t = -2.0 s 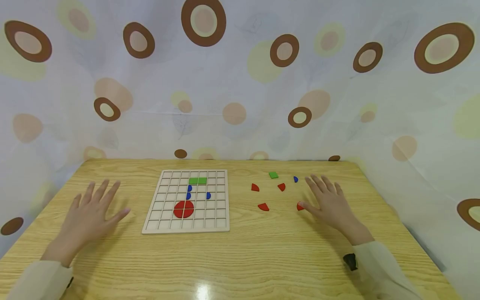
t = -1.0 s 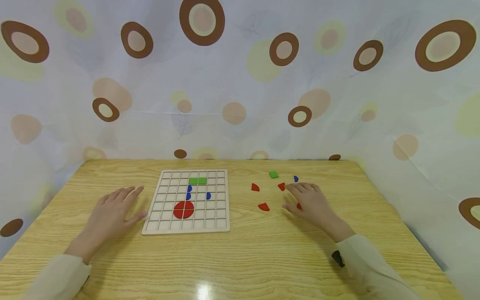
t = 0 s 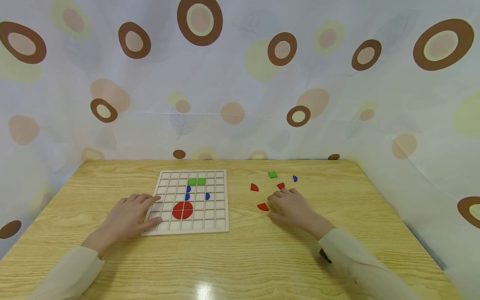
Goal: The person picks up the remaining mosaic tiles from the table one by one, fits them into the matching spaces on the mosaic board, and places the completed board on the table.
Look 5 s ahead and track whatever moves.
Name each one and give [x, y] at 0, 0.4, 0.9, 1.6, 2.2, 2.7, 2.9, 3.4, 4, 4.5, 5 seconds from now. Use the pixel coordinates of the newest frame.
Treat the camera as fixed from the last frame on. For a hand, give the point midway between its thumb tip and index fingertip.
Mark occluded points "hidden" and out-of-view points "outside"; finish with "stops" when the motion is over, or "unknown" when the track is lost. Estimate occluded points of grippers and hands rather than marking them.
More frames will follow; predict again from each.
red quarter-circle tile: [263, 207] [263, 207] [262, 207] [262, 205] [262, 205] [254, 201] [248, 201] [234, 204] [214, 209] [203, 212] [201, 213]
right hand: [273, 205] [270, 206] [270, 207] [270, 207] [269, 206] [261, 201] [256, 201] [242, 203] [224, 208] [214, 211] [211, 212]

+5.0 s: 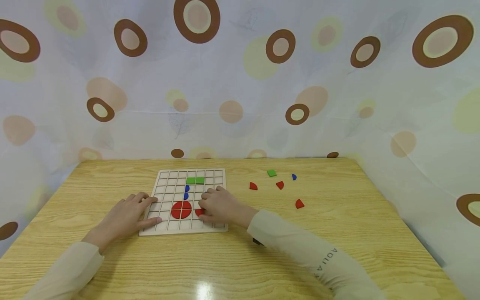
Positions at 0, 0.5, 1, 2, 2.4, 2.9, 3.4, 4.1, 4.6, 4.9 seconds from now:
right hand: [210, 212] [208, 212] [207, 211] [206, 212] [207, 211] [207, 210] [215, 201] [239, 193] [251, 187] [257, 185]

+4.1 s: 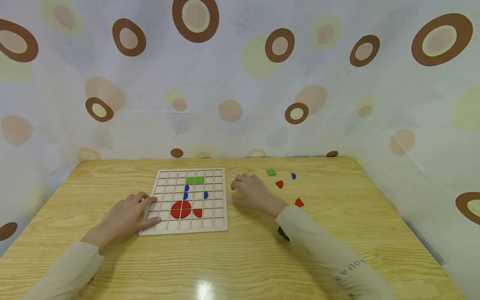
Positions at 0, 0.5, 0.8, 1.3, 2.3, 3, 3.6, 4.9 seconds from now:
red quarter-circle tile: [253, 185] [253, 185] [253, 185] [253, 185] [252, 185] [252, 184] [246, 184] [218, 198]
right hand: [239, 192] [251, 186] [256, 184] [257, 184] [256, 185] [257, 185] [252, 185] [226, 197]

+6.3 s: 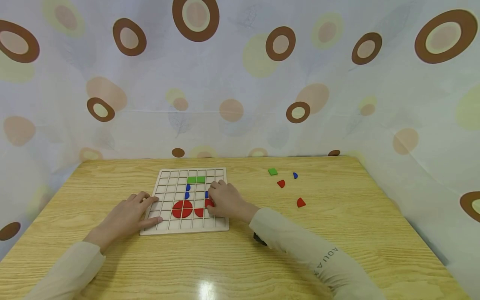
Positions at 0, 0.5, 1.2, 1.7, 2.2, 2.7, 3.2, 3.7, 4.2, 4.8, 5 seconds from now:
right hand: [218, 203] [218, 203] [218, 203] [218, 202] [224, 197] [241, 193] [258, 189] [275, 183] [284, 183] stops

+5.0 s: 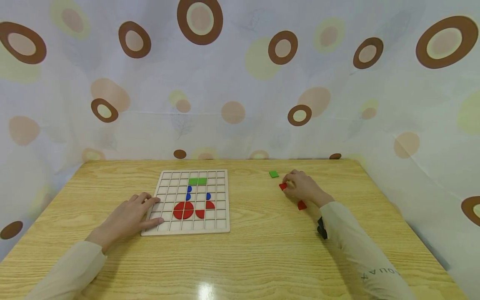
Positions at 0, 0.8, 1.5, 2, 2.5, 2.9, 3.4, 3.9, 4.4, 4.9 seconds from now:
red quarter-circle tile: [283, 187] [284, 187] [283, 187] [282, 186] [271, 191] [259, 195] [242, 204] [226, 211] [213, 213] [210, 213]
right hand: [287, 186] [285, 187] [287, 188] [284, 186] [274, 191] [263, 195] [246, 203] [231, 209] [217, 211] [215, 211]

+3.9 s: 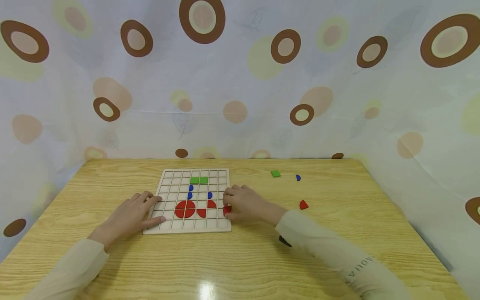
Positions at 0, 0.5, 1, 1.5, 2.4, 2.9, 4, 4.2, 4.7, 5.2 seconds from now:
red quarter-circle tile: [227, 210] [215, 212] stops
right hand: [232, 209] [219, 210] [217, 210] [217, 210] [217, 209] [216, 210] [218, 207] [221, 205] [237, 202] [258, 202]

